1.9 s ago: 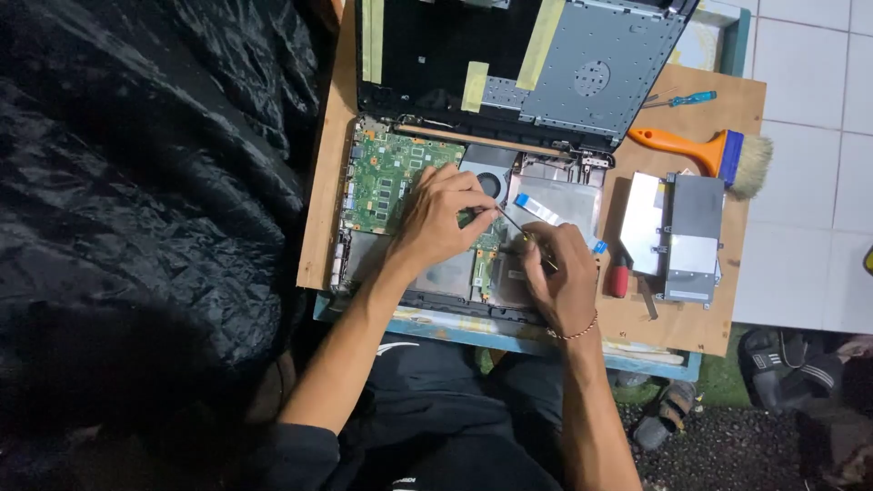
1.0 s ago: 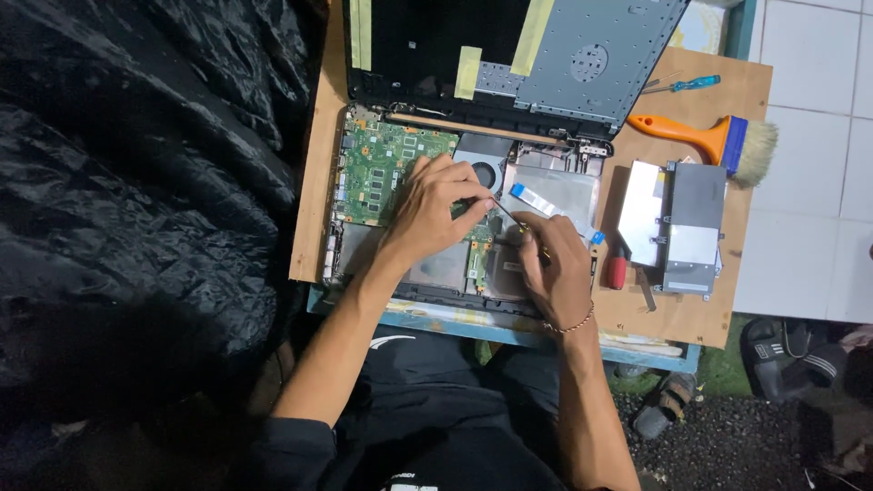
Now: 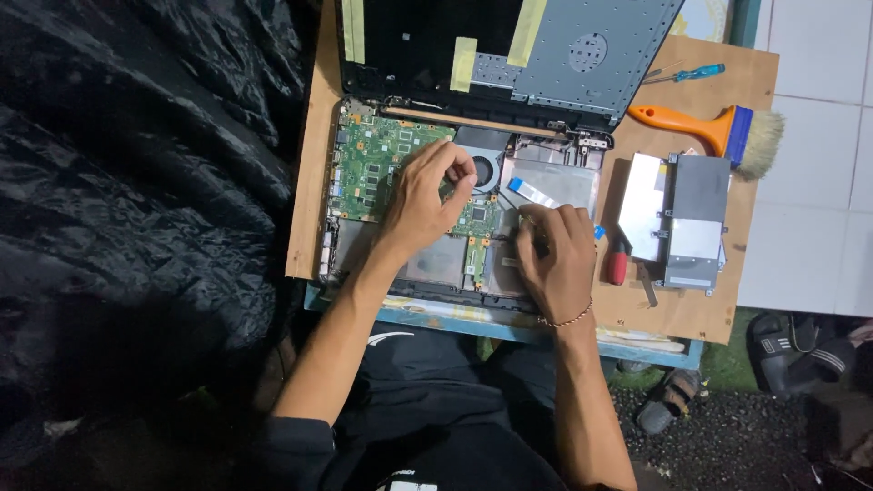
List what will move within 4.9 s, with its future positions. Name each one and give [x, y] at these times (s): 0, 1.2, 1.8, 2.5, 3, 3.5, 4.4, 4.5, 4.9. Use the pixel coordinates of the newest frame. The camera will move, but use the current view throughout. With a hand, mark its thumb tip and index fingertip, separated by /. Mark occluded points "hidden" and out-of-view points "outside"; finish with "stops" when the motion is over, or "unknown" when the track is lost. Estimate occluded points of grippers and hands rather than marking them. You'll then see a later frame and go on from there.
orange-handled paintbrush: [716, 131] [710, 125] [762, 82] [518, 148] [524, 145] [511, 160] [395, 105] [427, 105] [544, 99]
left hand: [474, 177]/[471, 177] [463, 173]/[462, 180] [464, 173]/[460, 179] [462, 181]/[458, 184] [462, 185]/[456, 187] [461, 188]/[453, 191] [456, 187]/[452, 193] [454, 185]/[448, 197] [461, 191]/[452, 194]
right hand: [525, 220]/[522, 212] [684, 129]/[692, 112] [738, 87]/[761, 67] [515, 146]/[531, 128] [525, 144]/[537, 129] [513, 164]/[518, 145] [416, 114]/[402, 103] [445, 117]/[437, 111] [552, 97]/[552, 95]

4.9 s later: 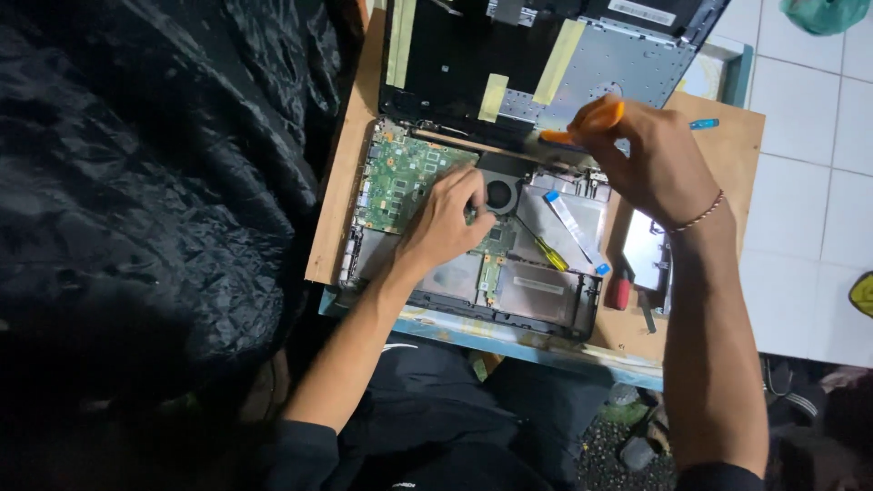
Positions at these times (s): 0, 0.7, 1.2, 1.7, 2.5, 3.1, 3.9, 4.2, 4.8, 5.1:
orange-handled paintbrush: [573, 132] [657, 152] [580, 146] [432, 106] [524, 122] [614, 144] [799, 146] [722, 114] [687, 148] [682, 157]
right hand: [578, 132]/[578, 129] [668, 151]/[668, 149] [584, 149]/[584, 144] [431, 110]/[434, 92] [520, 121]/[521, 113] [626, 145]/[619, 151] [823, 101]/[824, 123] [689, 115]/[711, 111] [654, 137]/[671, 133] [616, 202]/[629, 186]

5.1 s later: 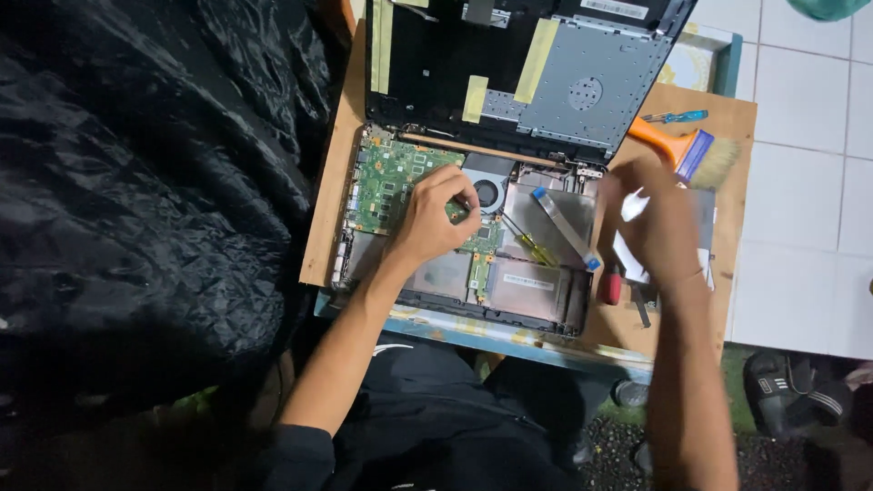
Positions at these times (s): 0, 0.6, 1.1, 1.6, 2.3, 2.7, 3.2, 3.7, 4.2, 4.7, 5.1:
yellow-handled screwdriver: [528, 241] [549, 200] [541, 179] [533, 198] [523, 205] [521, 208] [520, 209] [523, 208] [527, 211] [529, 210] [535, 210]
left hand: [476, 209]/[472, 209] [491, 204]/[487, 191] [487, 195]/[486, 185] [492, 201]/[489, 195] stops
right hand: [605, 195]/[617, 179] [548, 215]/[552, 212] [547, 183]/[544, 183] [523, 196]/[522, 194] [515, 204]/[524, 211] [521, 206]/[515, 209] [515, 205]/[511, 210] [513, 210]/[509, 206] [514, 215]/[510, 210] [516, 213]/[512, 206] [515, 209]/[519, 206]

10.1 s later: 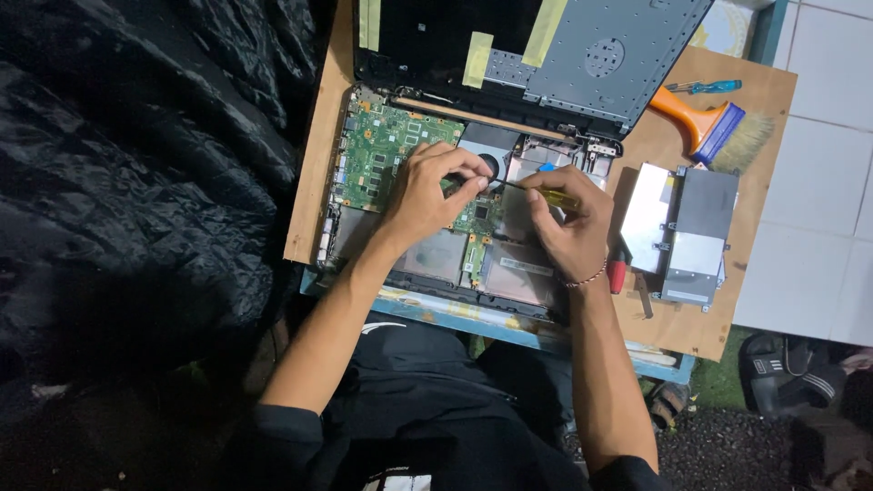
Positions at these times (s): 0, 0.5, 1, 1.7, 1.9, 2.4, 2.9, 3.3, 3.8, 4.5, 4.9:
left hand: [486, 180]/[487, 177] [484, 179]/[486, 176] [484, 179]/[484, 177] [484, 178]/[485, 178] [484, 178]/[486, 177] [485, 180]/[485, 178] [486, 190]/[488, 186] [483, 177]/[487, 176] [480, 199]/[487, 196] [485, 203]/[479, 201] [482, 192]/[481, 196]
right hand: [527, 188]/[523, 184] [526, 187]/[521, 181] [526, 188]/[521, 182] [526, 188]/[521, 182] [526, 188]/[521, 182] [543, 179]/[536, 177] [532, 183]/[533, 173] [532, 182]/[538, 170] [501, 197]/[502, 193] [506, 195]/[506, 195] [490, 206]/[487, 196]

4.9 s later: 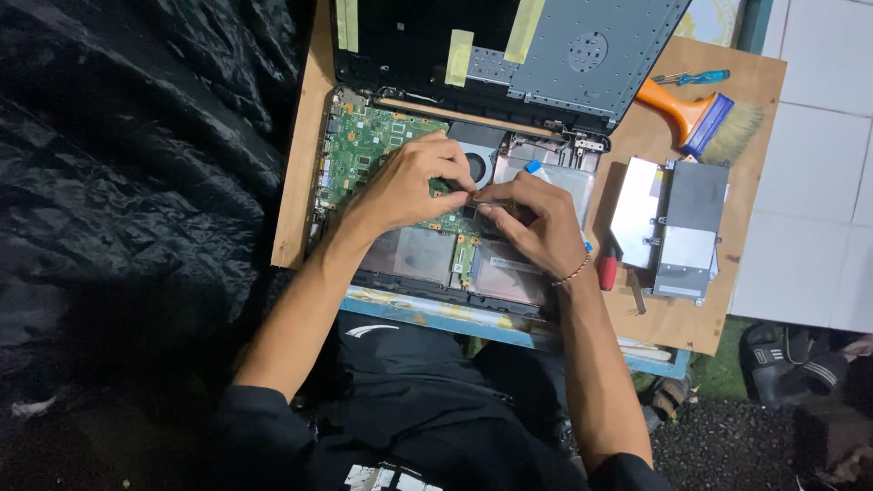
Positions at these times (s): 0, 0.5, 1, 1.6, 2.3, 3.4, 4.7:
right hand: [475, 205]/[472, 195] [476, 207]/[477, 196] [490, 186]/[491, 180] [501, 184]/[511, 191] [505, 192]/[516, 197] stops

